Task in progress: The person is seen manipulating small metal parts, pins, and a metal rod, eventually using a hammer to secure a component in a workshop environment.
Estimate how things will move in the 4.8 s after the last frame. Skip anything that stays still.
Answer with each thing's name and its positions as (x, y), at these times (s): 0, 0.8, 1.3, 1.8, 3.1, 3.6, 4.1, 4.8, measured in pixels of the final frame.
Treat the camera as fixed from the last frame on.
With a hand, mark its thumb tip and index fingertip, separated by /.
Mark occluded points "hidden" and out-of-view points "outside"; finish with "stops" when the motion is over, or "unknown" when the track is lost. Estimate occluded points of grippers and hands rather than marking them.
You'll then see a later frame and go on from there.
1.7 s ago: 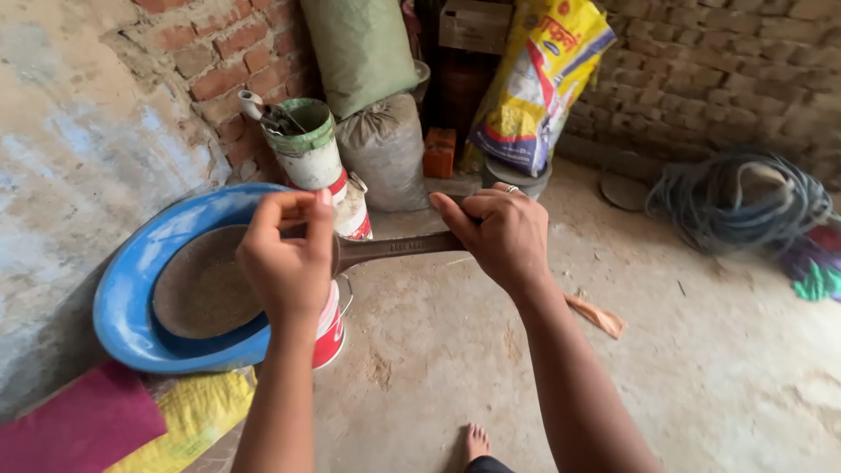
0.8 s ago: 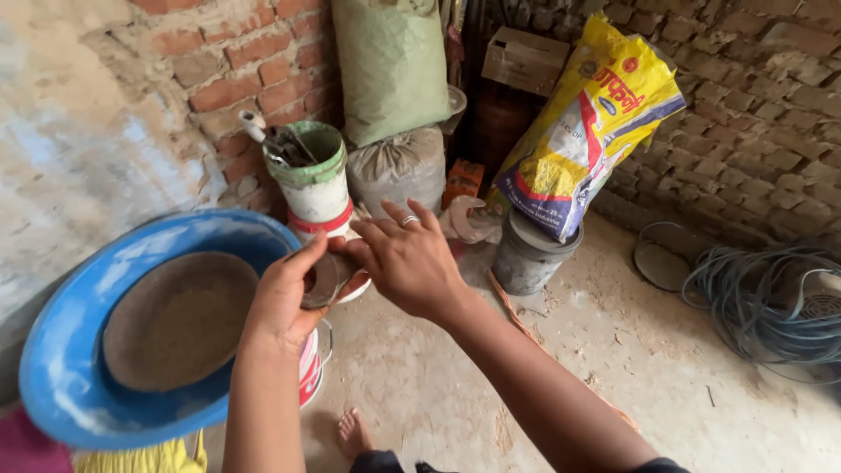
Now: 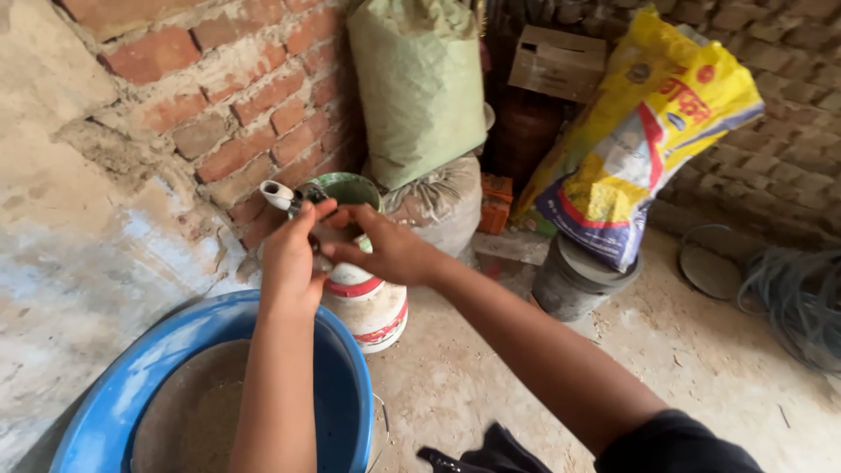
large rusty metal wrench: (325, 243) (329, 165) (328, 186) hidden hidden hidden hidden hidden
left hand: (306, 205)/(330, 205) (310, 145)/(316, 142) (307, 158)/(313, 160) (315, 189)/(317, 191) (339, 113)/(340, 107) (460, 85)/(461, 79) (700, 107)/(699, 108) outside
right hand: (330, 254)/(339, 218) (324, 137)/(308, 153) (311, 149)/(308, 176) (318, 181)/(325, 192) (341, 124)/(339, 120) (455, 111)/(453, 101) (718, 131)/(710, 132) outside

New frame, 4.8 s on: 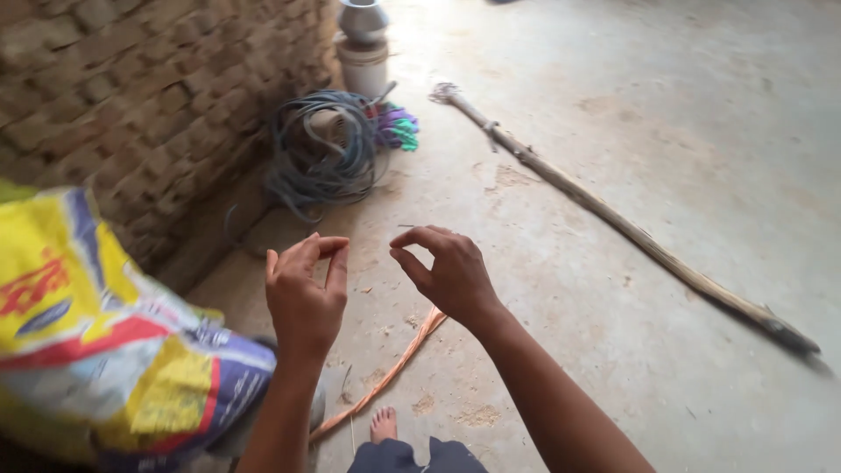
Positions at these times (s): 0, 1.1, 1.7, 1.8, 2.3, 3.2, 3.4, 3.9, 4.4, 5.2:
left hand: (345, 249)/(344, 246) (635, 146)/(630, 149) (787, 117)/(785, 117) (798, 112)/(797, 111) outside outside outside outside outside outside
right hand: (395, 253)/(398, 246) (692, 167)/(694, 172) outside/(840, 155) outside outside outside outside outside outside outside

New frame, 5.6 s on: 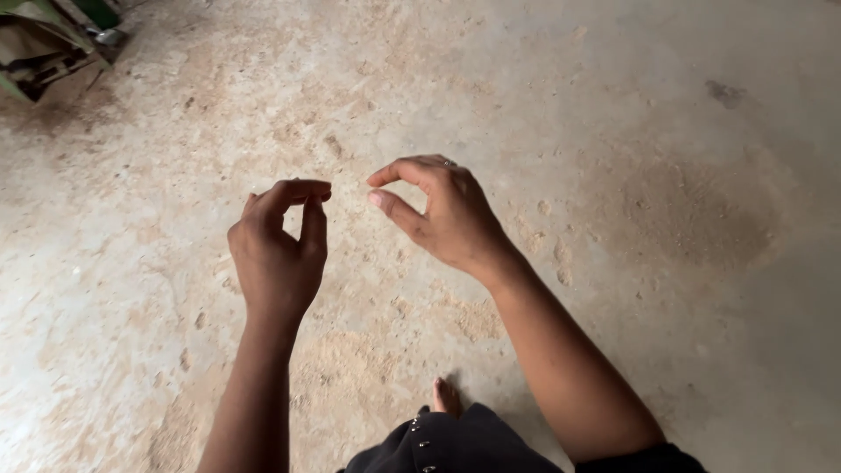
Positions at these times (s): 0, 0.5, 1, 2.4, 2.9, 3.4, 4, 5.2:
left hand: (312, 198)/(321, 189) (320, 108)/(327, 96) (144, 65)/(149, 54) outside outside outside outside outside
right hand: (373, 200)/(377, 189) (412, 97)/(379, 94) (206, 54)/(179, 54) outside outside outside outside outside

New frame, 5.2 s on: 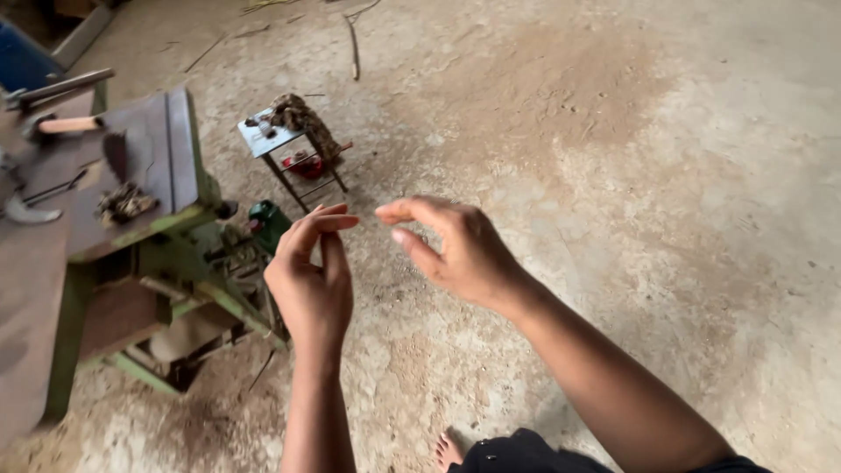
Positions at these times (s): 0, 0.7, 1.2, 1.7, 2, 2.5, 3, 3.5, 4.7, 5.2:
left hand: (328, 226)/(347, 219) (324, 90)/(337, 79) (350, 18)/(361, 8) (306, 18)/(315, 7) (257, 2)/outside outside outside (208, 4)/(215, 1) (37, 84)/(42, 79) (12, 77)/(12, 70)
right hand: (395, 236)/(385, 219) (357, 88)/(348, 74) (378, 18)/(368, 9) (332, 14)/(323, 7) outside outside outside outside (52, 67)/(44, 71) (23, 62)/(11, 67)

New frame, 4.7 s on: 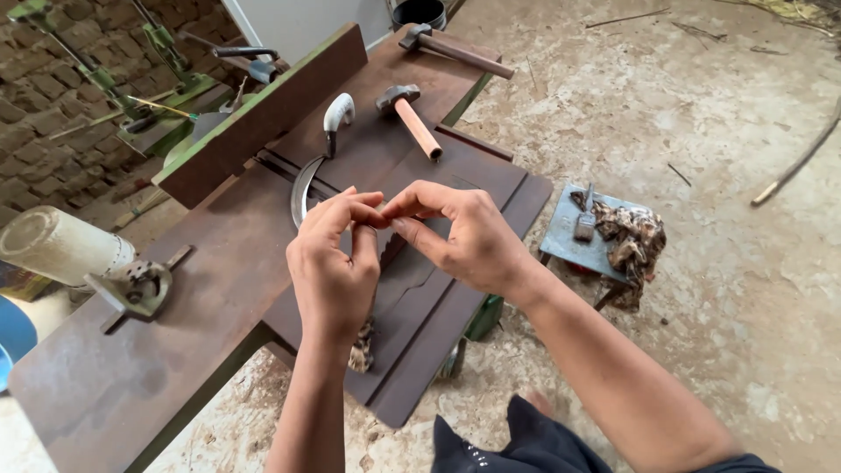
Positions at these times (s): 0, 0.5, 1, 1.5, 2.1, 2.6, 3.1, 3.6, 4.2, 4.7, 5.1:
small bent metal pin: (365, 206) (365, 206) (365, 206) (365, 206) (359, 223) (335, 168) (323, 154) (312, 145) (320, 148) (313, 148) (319, 132)
left hand: (363, 221)/(374, 218) (362, 163)/(370, 155) (344, 172)/(352, 153) (322, 183)/(326, 172) (345, 220)/(344, 212) (334, 166)/(327, 158) (318, 151)/(318, 141) (311, 155)/(307, 152) (318, 153)/(310, 144) (319, 152)/(310, 156) (318, 144)/(310, 133)
right hand: (395, 223)/(385, 212) (389, 154)/(375, 146) (375, 155)/(358, 144) (344, 173)/(330, 166) (368, 221)/(371, 220) (341, 169)/(338, 181) (322, 154)/(319, 164) (321, 133)/(314, 141) (321, 148)/(318, 147) (320, 140)/(313, 138) (329, 133)/(317, 127)

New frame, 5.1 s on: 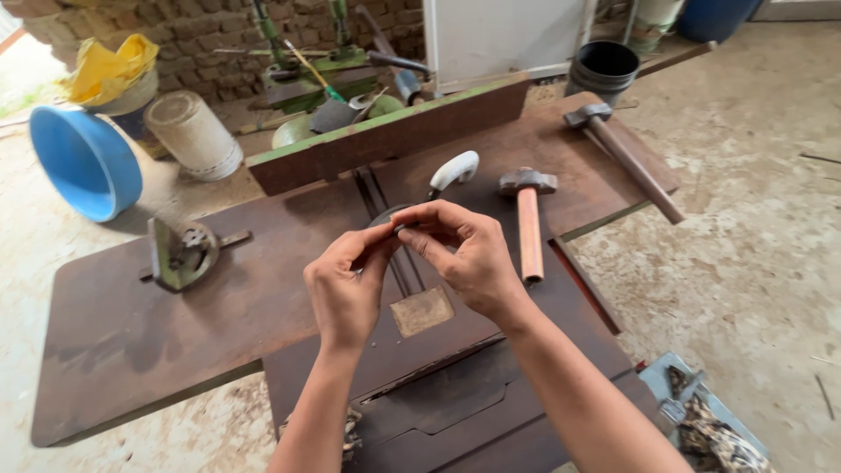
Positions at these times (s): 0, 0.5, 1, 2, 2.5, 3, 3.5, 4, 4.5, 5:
small bent metal pin: (397, 230) (443, 251) (490, 263) (472, 322) (367, 313) (256, 304) (305, 239) (407, 210) (423, 183) (420, 196)
left hand: (390, 239)/(388, 222) (440, 257)/(435, 236) (457, 268)/(451, 252) (443, 305)/(463, 280) (340, 313)/(345, 281) (243, 305)/(248, 281) (298, 239)/(309, 227) (391, 210)/(395, 205) (420, 180)/(418, 172) (421, 195)/(422, 189)
right hand: (407, 237)/(399, 222) (478, 251)/(472, 240) (518, 280)/(520, 259) (486, 348)/(488, 330) (386, 342)/(365, 325) (265, 341)/(263, 307) (345, 269)/(334, 258) (446, 207)/(439, 200) (449, 188)/(443, 174) (445, 202)/(430, 190)

